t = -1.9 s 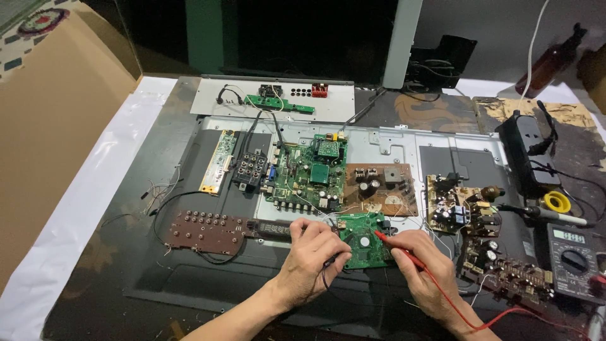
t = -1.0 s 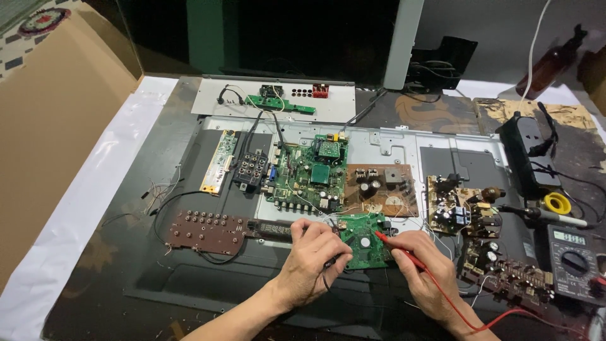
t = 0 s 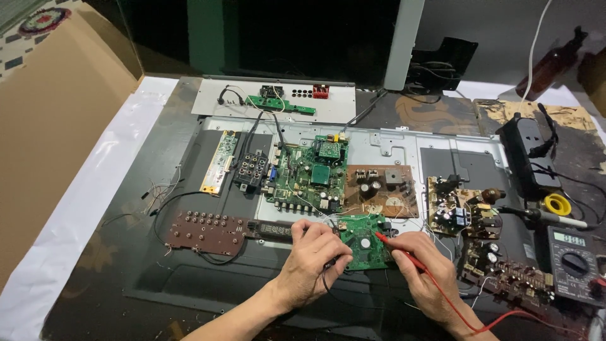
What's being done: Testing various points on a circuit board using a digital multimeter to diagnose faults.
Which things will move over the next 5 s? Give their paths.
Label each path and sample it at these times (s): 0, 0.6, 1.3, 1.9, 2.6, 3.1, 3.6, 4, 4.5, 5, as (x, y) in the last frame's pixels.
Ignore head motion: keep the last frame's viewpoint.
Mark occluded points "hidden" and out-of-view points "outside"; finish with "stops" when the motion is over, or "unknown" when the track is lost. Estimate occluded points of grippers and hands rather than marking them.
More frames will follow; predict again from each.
black multimeter probe: (331, 262) (331, 263) (333, 263) (342, 276) (347, 280) (342, 276) (331, 261) (328, 259) stops

